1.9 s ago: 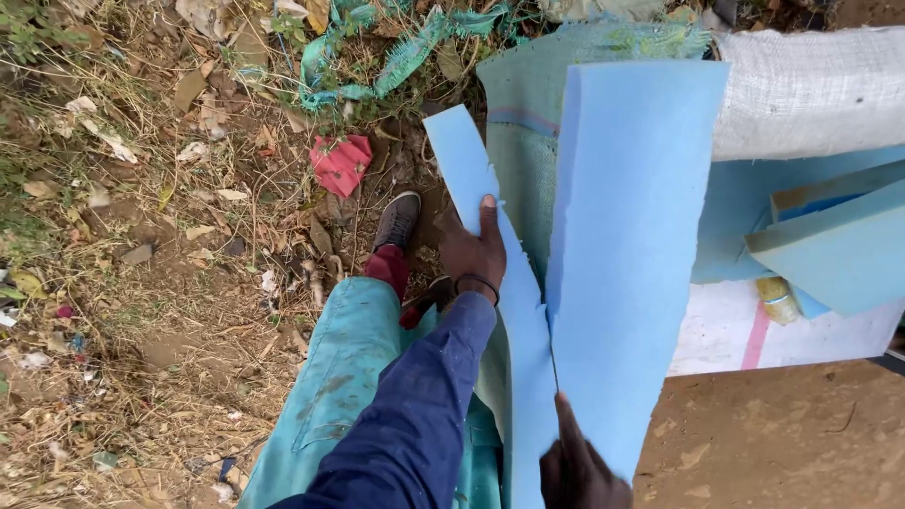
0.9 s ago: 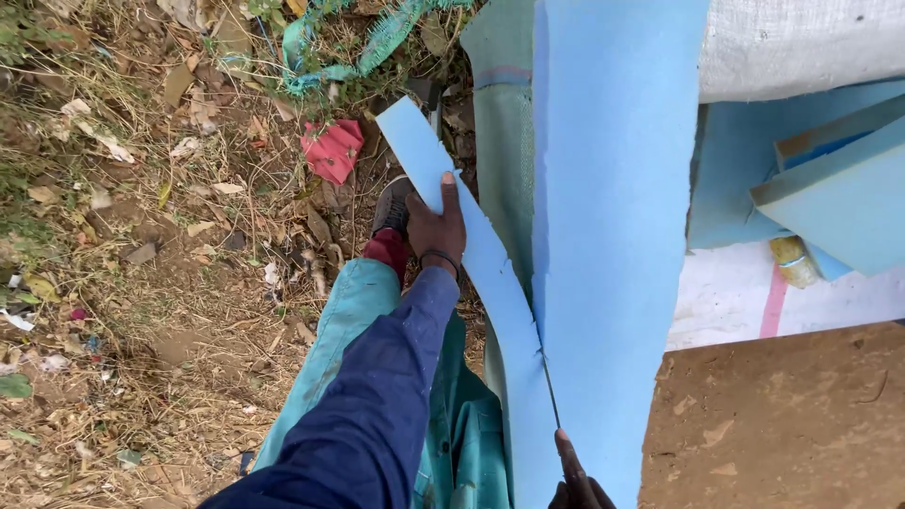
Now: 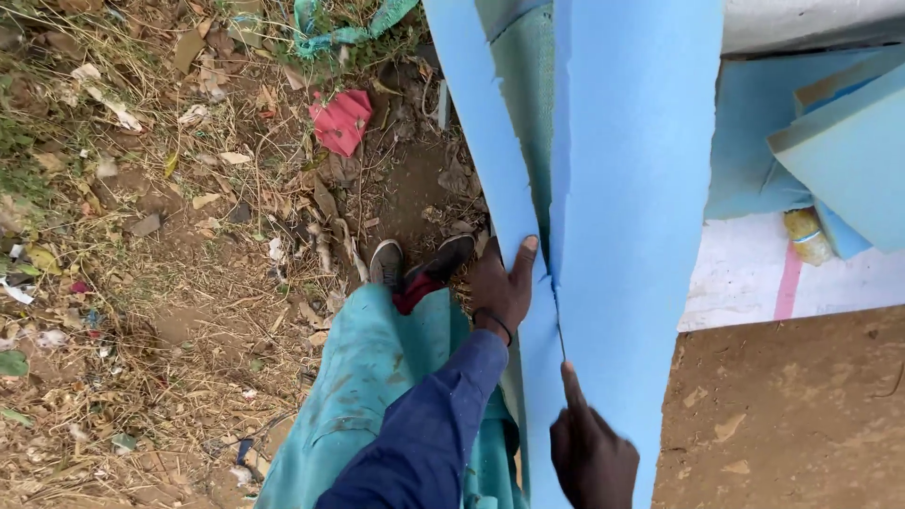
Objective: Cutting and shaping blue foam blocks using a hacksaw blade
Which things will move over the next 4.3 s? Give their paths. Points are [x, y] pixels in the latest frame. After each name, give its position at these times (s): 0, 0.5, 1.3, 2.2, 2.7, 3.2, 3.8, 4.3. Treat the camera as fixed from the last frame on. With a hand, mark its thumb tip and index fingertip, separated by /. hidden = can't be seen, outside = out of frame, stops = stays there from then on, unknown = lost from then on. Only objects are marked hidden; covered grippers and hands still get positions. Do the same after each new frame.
hacksaw blade with wrapped handle: [560, 334] [562, 368] [565, 411] [560, 417] [557, 412] [552, 437] [554, 454] hidden
thick blue foam strip: [512, 212] [501, 219] [485, 239] [523, 315] [522, 312] [506, 312] [496, 315] [519, 352]
left hand: [531, 249]/[516, 231] [521, 248]/[505, 244] [497, 257]/[480, 254] [549, 384]/[526, 371] [536, 378]/[518, 358] [523, 371]/[506, 357] [514, 374]/[497, 358] [552, 443]/[523, 430]
right hand: [568, 411]/[565, 362] [572, 441]/[570, 392] [575, 475]/[572, 430] [570, 476]/[567, 444] [558, 464]/[557, 428] [556, 481]/[552, 450] [556, 503]/[552, 469] outside/[559, 488]

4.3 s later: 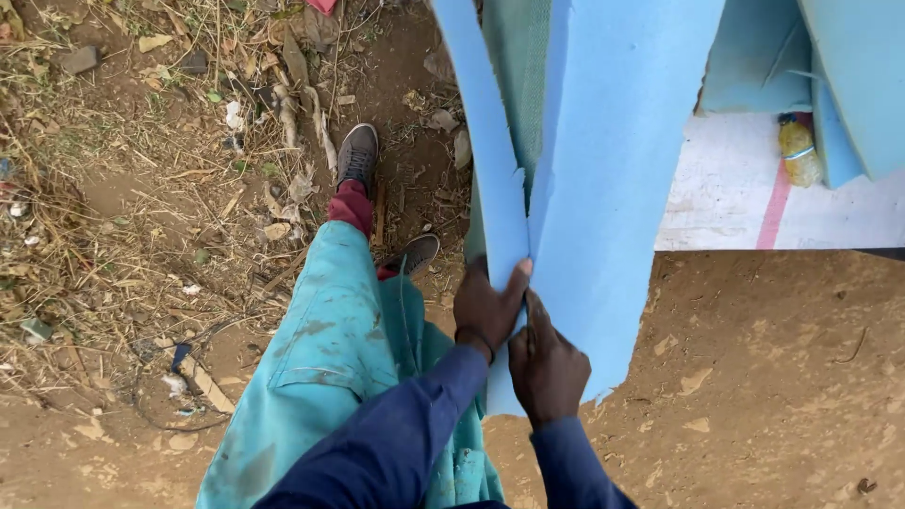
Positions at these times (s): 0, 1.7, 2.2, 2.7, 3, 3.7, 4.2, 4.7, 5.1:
hacksaw blade with wrapped handle: hidden [510, 374] [630, 382] [763, 391] [731, 195] [737, 48] [726, 44] [749, 53] [721, 100]
long wide blue foam sheet: [617, 134] [617, 134] [617, 134] [617, 134] [617, 134] [529, 83] [528, 83] [550, 80] [542, 90]
thick blue foam strip: [498, 177] [480, 207] [444, 212] outside outside [503, 7] stops
left hand: [527, 256]/[494, 262] [497, 277]/[483, 259] [468, 275]/[459, 269] [601, 32]/outside outside [624, 4]/outside [612, 13]/[524, 5] [627, 17]/outside [597, 118]/[536, 106]
right hand: [531, 339]/[531, 299] [510, 436]/[517, 399] unknown

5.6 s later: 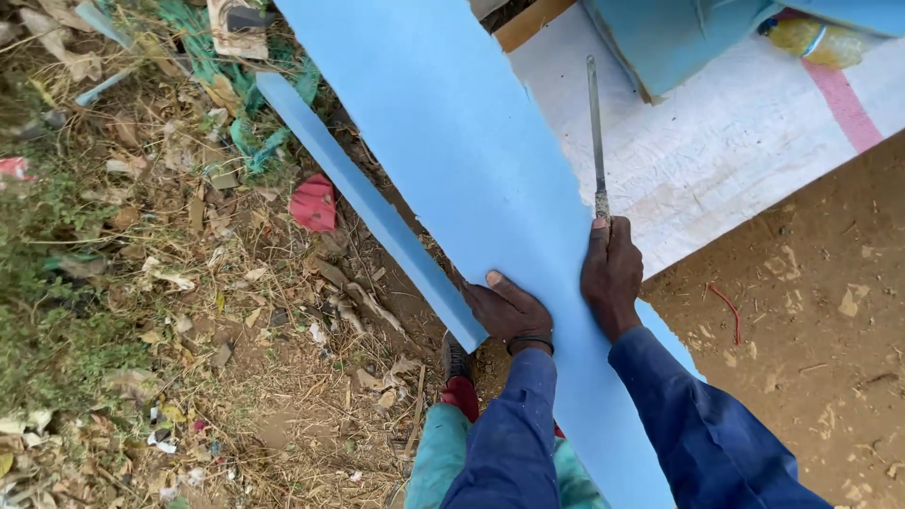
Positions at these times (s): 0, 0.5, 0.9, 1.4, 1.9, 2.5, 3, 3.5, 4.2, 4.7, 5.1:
hacksaw blade with wrapped handle: [597, 141] [616, 181] [627, 196] [645, 202] [677, 277] [649, 268] [645, 268] [642, 268] outside outside outside
long wide blue foam sheet: [495, 198] [520, 251] [524, 249] [529, 247] [526, 253] [504, 226] [511, 170] [484, 172] [420, 72] [428, 82] [477, 160]
left hand: [490, 278]/[456, 278] [537, 320]/[475, 321] [543, 337]/[499, 334] [547, 341]/[496, 338] [593, 426]/[548, 414] [590, 409]/[521, 405] [459, 53]/[350, 74] [457, 58]/[356, 67] [433, 75]/[353, 87] [441, 61]/[357, 79] [426, 42]/[347, 55]
right hand: [604, 219]/[603, 235] [625, 251]/[632, 259] [632, 278]/[633, 277] [647, 287]/[641, 285] [686, 379]/[689, 368] [665, 368]/[669, 361] unknown

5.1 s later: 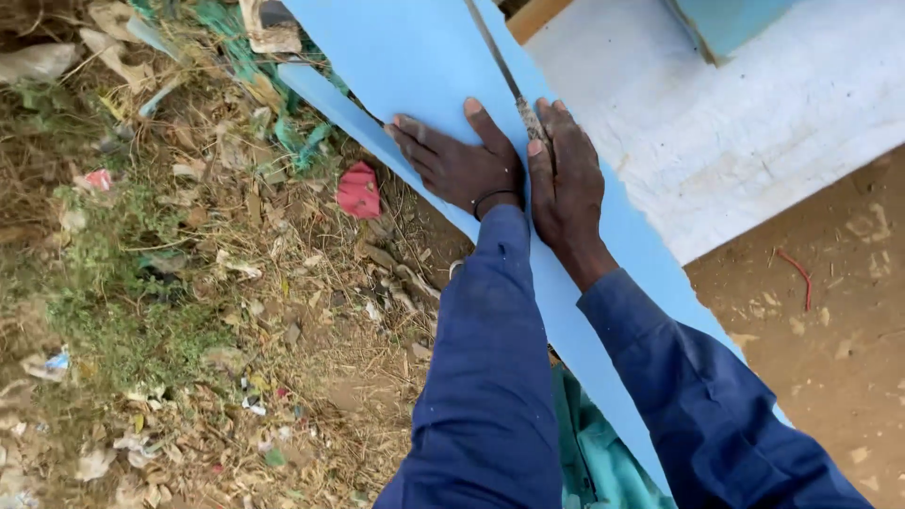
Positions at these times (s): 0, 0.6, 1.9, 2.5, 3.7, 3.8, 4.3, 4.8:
hacksaw blade with wrapped handle: [499, 59] [515, 78] [535, 67] [518, 41] [510, 50] [507, 48] [499, 15] [345, 13]
long wide blue foam sheet: [530, 212] [575, 241] [563, 219] [510, 166] [498, 139] [502, 137] [471, 99] [403, 30]
left hand: [474, 99]/[397, 116] [475, 107]/[401, 118] [420, 3]/[337, 17] [419, 3]/[321, 15] outside outside outside outside
right hand: [537, 142]/[541, 105] [532, 155]/[542, 135] [540, 160]/[557, 146] [534, 148]/[551, 137] [513, 147]/[540, 135] [522, 147]/[538, 136] [542, 108]/[558, 102] [395, 79]/[404, 68]

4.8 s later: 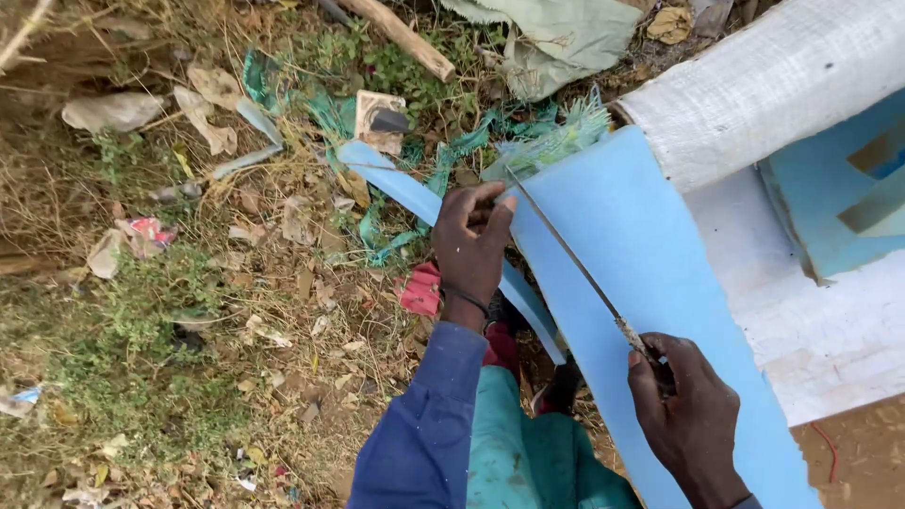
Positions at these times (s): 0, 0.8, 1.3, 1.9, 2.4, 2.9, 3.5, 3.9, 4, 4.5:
hacksaw blade with wrapped handle: [577, 263] [531, 216] [560, 273] [559, 279] [584, 319] [594, 342] [601, 366] [654, 442] [637, 422] [676, 477]
thin blue foam strip: hidden hidden [509, 222] [504, 239] [508, 258] [510, 265] [490, 300] [487, 323] [483, 324] [498, 342]
left hand: [508, 203]/[500, 188] [491, 190]/[494, 191] [481, 206]/[483, 207] [462, 223]/[464, 222] [485, 243]/[441, 247] [537, 291]/[533, 307] [509, 313]/[472, 304] [484, 324]/[481, 318] [481, 326]/[481, 326] [485, 352]/[479, 354]
right hand: [637, 358]/[641, 343] [574, 293]/[585, 292] [598, 333]/[601, 330] [591, 322]/[593, 321] [626, 373]/[625, 369] [664, 426]/[663, 422] [648, 428]/[648, 425] outside [704, 497]/[708, 494] outside

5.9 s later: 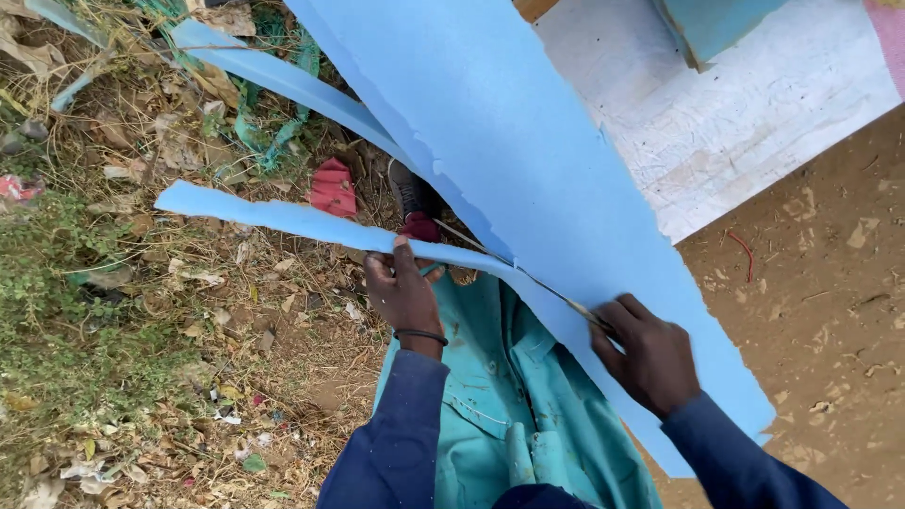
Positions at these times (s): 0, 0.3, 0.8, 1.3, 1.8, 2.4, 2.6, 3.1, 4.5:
hacksaw blade with wrapped handle: [534, 280] [558, 307] [623, 351] [641, 374] [647, 387] [659, 410] [649, 407] [676, 433] [675, 456]
thin blue foam strip: [339, 230] [358, 259] [345, 266] [363, 286] [356, 303] [486, 295] [478, 313] [488, 355] [543, 353]
left hand: [395, 245]/[402, 254] [382, 261]/[386, 270] [378, 274]/[384, 284] [367, 287]/[371, 295] [362, 302]/[367, 315] [567, 350]/[561, 361] [560, 356]/[556, 358] [542, 378]/[537, 372] [636, 418]/[616, 420]
right hand: [589, 328]/[596, 325] [619, 355]/[631, 355] [684, 407]/[689, 408] [704, 436]/[710, 436] [696, 441]/[702, 432] [711, 473]/[717, 466] [690, 454]/[693, 449] [732, 493]/[739, 492] [691, 474]/[699, 474]

